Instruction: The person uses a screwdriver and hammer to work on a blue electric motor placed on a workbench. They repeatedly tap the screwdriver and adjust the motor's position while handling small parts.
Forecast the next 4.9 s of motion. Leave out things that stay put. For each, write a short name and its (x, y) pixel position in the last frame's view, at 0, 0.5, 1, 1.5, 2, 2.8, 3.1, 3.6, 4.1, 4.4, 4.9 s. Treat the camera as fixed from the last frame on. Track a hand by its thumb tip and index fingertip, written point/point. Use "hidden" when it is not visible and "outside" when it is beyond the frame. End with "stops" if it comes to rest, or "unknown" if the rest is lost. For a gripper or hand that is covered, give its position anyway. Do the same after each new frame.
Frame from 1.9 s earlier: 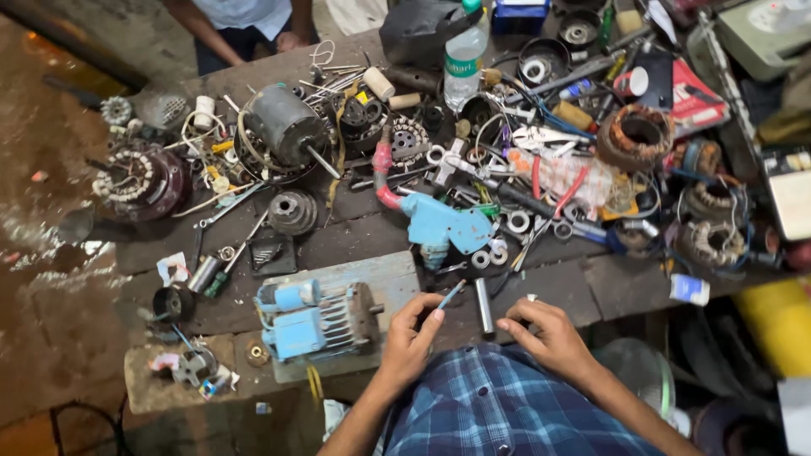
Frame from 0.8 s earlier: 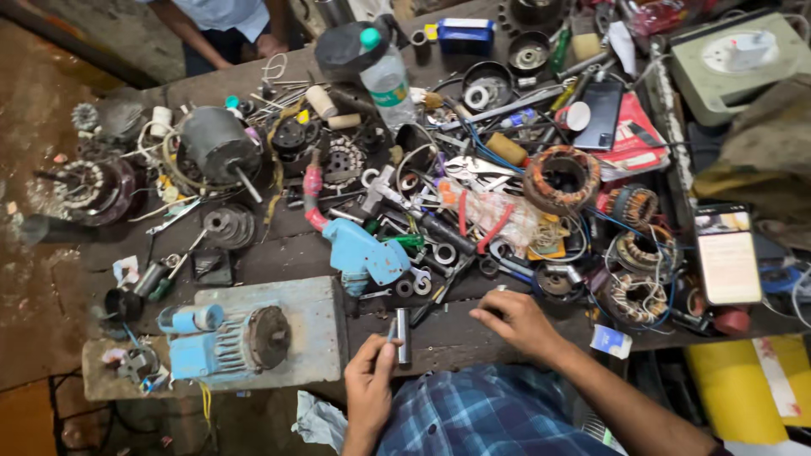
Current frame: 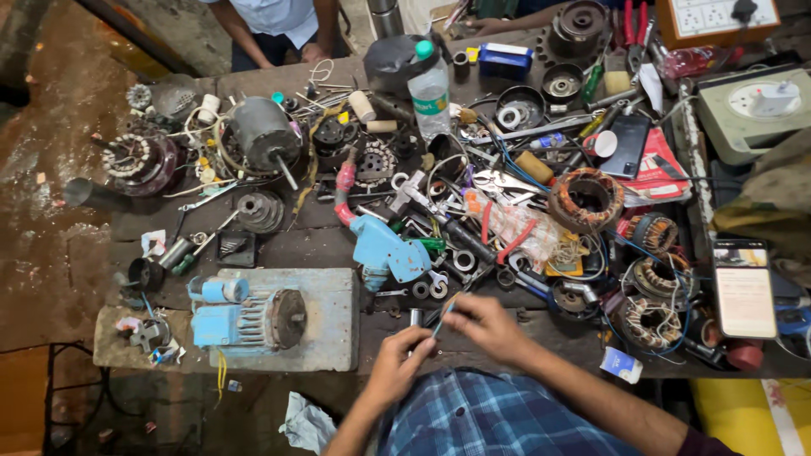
long thin blue-painted metal bolt: (436, 329) (410, 317) (392, 314) (367, 334) (343, 337) (279, 320) (260, 340) (256, 341) (260, 338) (277, 331) (298, 323)
black and orange utility knife: hidden hidden hidden hidden hidden (325, 346) (297, 355) (317, 344) (343, 318) (337, 320) (349, 304)
left hand: (432, 340)/(433, 339) (408, 319)/(420, 320) (389, 321)/(404, 320) (367, 342)/(380, 339) (339, 340)/(351, 336) (270, 333)/(276, 349) (249, 351)/(257, 361) (245, 352)/(254, 361) (251, 356)/(253, 361) (267, 346)/(274, 355) (291, 334)/(292, 351)
right hand: (446, 319)/(446, 315) (567, 96)/(549, 93) (581, 63)/(575, 70) (580, 10)/outside (556, 129)/(553, 126) (319, 365)/(332, 352) (300, 379)/(302, 354) (318, 365)/(315, 342) (338, 346)/(338, 329) (337, 343)/(340, 321) (352, 337)/(348, 313)

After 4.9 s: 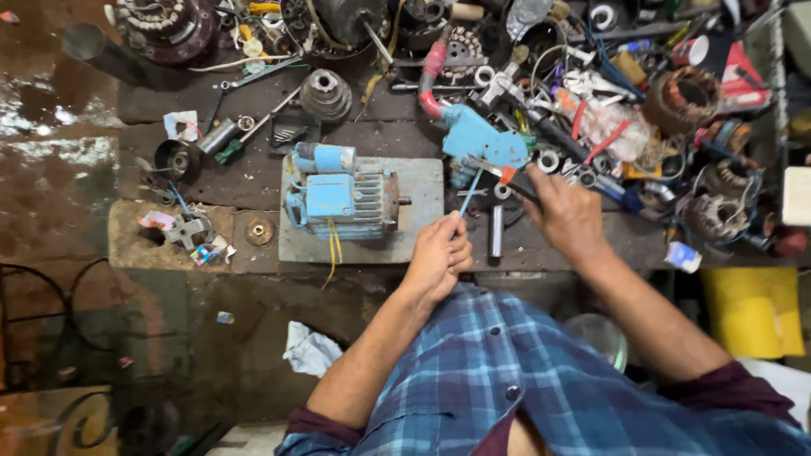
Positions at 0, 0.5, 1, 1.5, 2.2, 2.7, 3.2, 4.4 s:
long thin blue-painted metal bolt: (466, 203) (479, 197) (468, 186) (465, 181) (450, 189) (491, 200) (466, 176) (466, 183)
black and orange utility knife: (517, 182) (534, 182) (504, 201) (539, 146) (531, 166) (542, 157) (499, 205) (502, 185)
left hand: (455, 216)/(459, 232) (464, 216)/(467, 238) (459, 200)/(455, 217) (458, 192)/(469, 206) (464, 200)/(472, 184) (477, 219)/(476, 230) (448, 200)/(445, 207) (451, 206)/(457, 221)
right hand: (512, 219)/(521, 190) (542, 206)/(544, 171) (525, 203)/(533, 173) (535, 174)/(530, 178) (501, 206)/(506, 191) (525, 178)/(537, 159) (510, 213)/(519, 183) (514, 195)/(518, 162)

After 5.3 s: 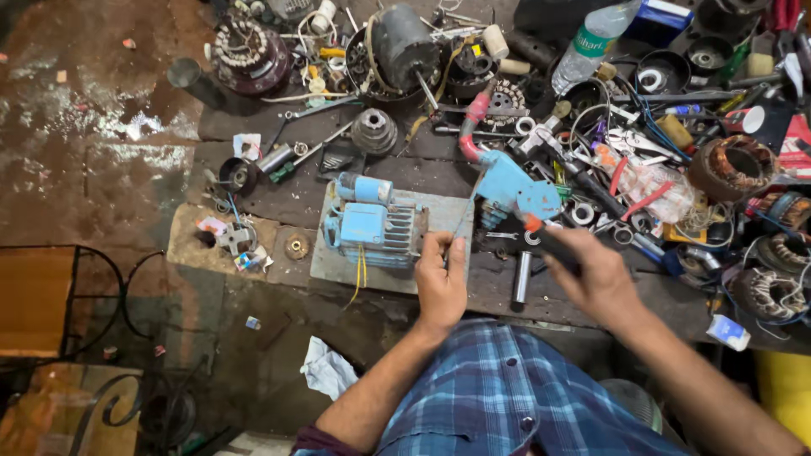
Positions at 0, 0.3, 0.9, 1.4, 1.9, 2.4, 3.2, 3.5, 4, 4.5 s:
long thin blue-painted metal bolt: (463, 218) (475, 213) (476, 217) (486, 217) (480, 222) (487, 226) (492, 223) (498, 230) (504, 261) (500, 250)
black and orange utility knife: (545, 236) (505, 234) (522, 228) (524, 227) (512, 241) (536, 224) (531, 237) (528, 256) (595, 204) (558, 217)
left hand: (459, 240)/(456, 242) (466, 241)/(460, 245) (466, 244)/(460, 248) (464, 242)/(470, 250) (470, 244)/(466, 248) (464, 239)/(470, 253) (473, 244)/(475, 263) (476, 248)/(478, 266) (489, 264)/(476, 280) (484, 243)/(473, 267)
right hand: (548, 256)/(559, 218) (530, 255)/(524, 223) (542, 260)/(528, 232) (529, 257)/(533, 224) (530, 264)/(525, 233) (537, 256)/(537, 223) (532, 269)/(531, 238) (537, 265)/(540, 236) (579, 228)/(583, 223) (546, 242)/(546, 237)

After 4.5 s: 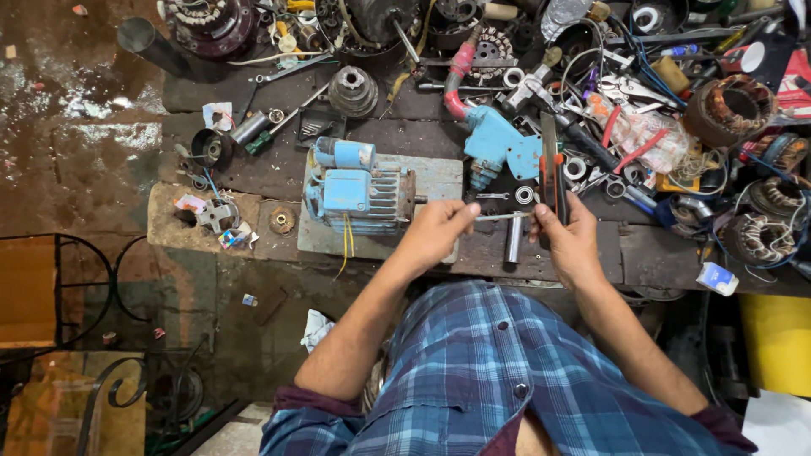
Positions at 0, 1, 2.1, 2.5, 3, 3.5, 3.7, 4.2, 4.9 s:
long thin blue-painted metal bolt: (492, 217) (489, 199) (492, 200) (493, 203) (490, 205) (475, 193) (479, 195) (479, 200) (470, 223)
black and orange utility knife: (551, 177) (532, 208) (526, 226) (515, 233) (543, 191) (514, 221) (517, 219) (511, 211) (574, 169)
left hand: (474, 211)/(465, 236) (484, 224)/(480, 232) (476, 232)/(472, 239) (474, 228)/(477, 252) (468, 229)/(473, 253) (454, 219)/(457, 243) (456, 222)/(458, 246) (457, 225)/(456, 251) (468, 240)/(454, 260)
right hand: (540, 205)/(539, 199) (536, 234)/(542, 206) (543, 246)/(546, 213) (528, 253)/(532, 218) (549, 221)/(551, 198) (531, 243)/(530, 208) (526, 233)/(528, 202) (527, 230)/(525, 200) (571, 193)/(581, 160)

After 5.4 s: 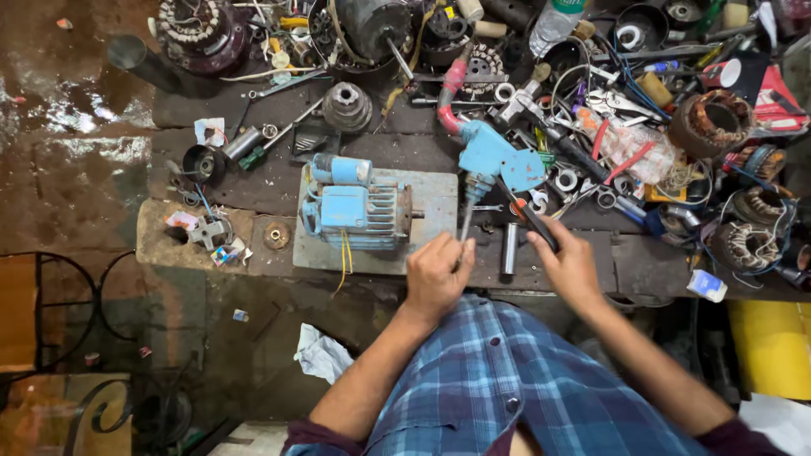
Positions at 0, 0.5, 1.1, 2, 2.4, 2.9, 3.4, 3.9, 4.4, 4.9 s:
long thin blue-painted metal bolt: (465, 228) (485, 254) (459, 261) (410, 224) (417, 211) (420, 218) (417, 197) (428, 206) (432, 215) (427, 215)
black and orange utility knife: (527, 215) (525, 207) (484, 210) (455, 230) (472, 234) (501, 187) (489, 191) (461, 230) (481, 211) (475, 239)
left hand: (472, 245)/(455, 261) (464, 265)/(466, 289) (435, 287)/(436, 292) (408, 249)/(414, 269) (404, 248)/(407, 266) (410, 256)/(407, 268) (405, 235)/(412, 260) (418, 237)/(424, 260) (423, 250)/(425, 274) (416, 260)/(421, 279)
right hand: (535, 232)/(541, 216) (524, 238)/(523, 233) (487, 239)/(487, 225) (487, 236)/(468, 212) (490, 252)/(483, 222) (503, 215)/(495, 187) (497, 217)/(501, 185) (478, 249)/(471, 215) (495, 238)/(484, 210) (491, 256)/(483, 224)

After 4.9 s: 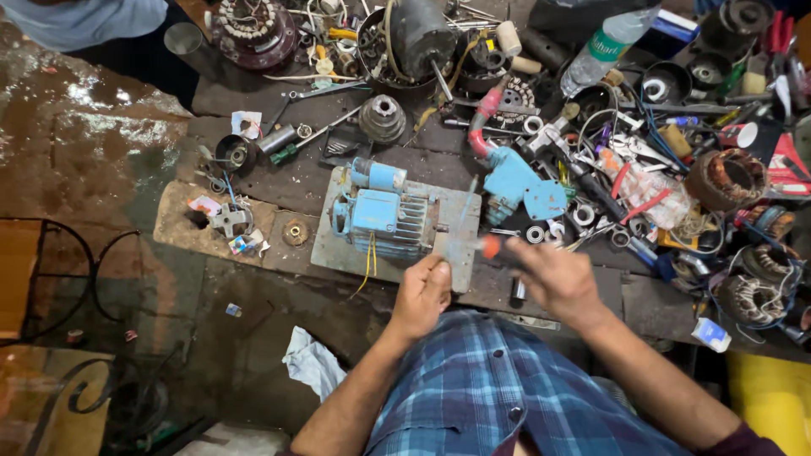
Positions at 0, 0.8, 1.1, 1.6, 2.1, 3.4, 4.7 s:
long thin blue-painted metal bolt: (459, 222) (496, 256) (483, 252) (461, 229) (432, 259) (467, 266) (490, 257)
black and orange utility knife: (502, 251) (536, 192) (551, 181) (519, 219) (525, 236) (538, 196) (540, 259)
left hand: (444, 263)/(445, 283) (466, 286)/(455, 307) (466, 280)/(465, 301) (438, 252)/(432, 277) (420, 266)/(419, 294) (430, 285)/(436, 289) (467, 286)/(465, 308)
right hand: (515, 270)/(513, 236) (529, 229)/(529, 209) (528, 217)/(539, 198) (521, 255)/(525, 230) (527, 255)/(538, 241) (515, 234)/(529, 213) (549, 290)/(548, 261)

